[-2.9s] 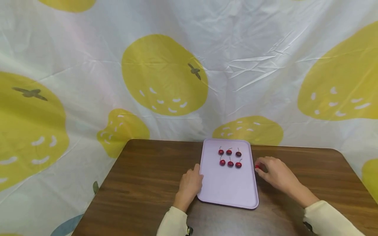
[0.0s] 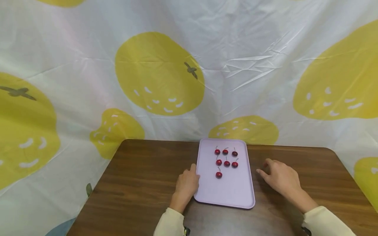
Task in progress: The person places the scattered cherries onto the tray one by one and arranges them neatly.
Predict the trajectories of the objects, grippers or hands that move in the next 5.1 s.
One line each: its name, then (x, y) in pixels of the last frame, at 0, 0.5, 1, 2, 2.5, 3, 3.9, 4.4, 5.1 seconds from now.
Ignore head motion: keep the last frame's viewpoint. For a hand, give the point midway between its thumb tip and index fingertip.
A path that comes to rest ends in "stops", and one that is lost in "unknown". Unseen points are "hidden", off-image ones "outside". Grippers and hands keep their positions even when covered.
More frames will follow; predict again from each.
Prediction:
red cherry: hidden hidden (265, 170) (240, 169) (230, 174) (228, 175) stops
right hand: (258, 167) (259, 169) (259, 170) (238, 168) (228, 173) (227, 173) (258, 160) (267, 167) (267, 176)

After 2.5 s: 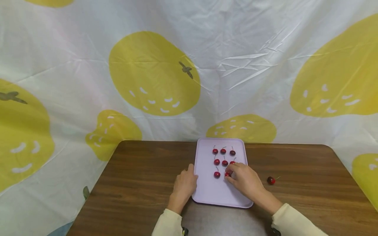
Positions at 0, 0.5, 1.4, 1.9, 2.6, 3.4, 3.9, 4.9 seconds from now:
dark red cherry: (271, 180) (271, 180) hidden hidden (269, 177) (243, 174) (236, 177) (234, 177)
right hand: (226, 173) (225, 173) (256, 159) (265, 166) (265, 175) (241, 172) (234, 175) (231, 174)

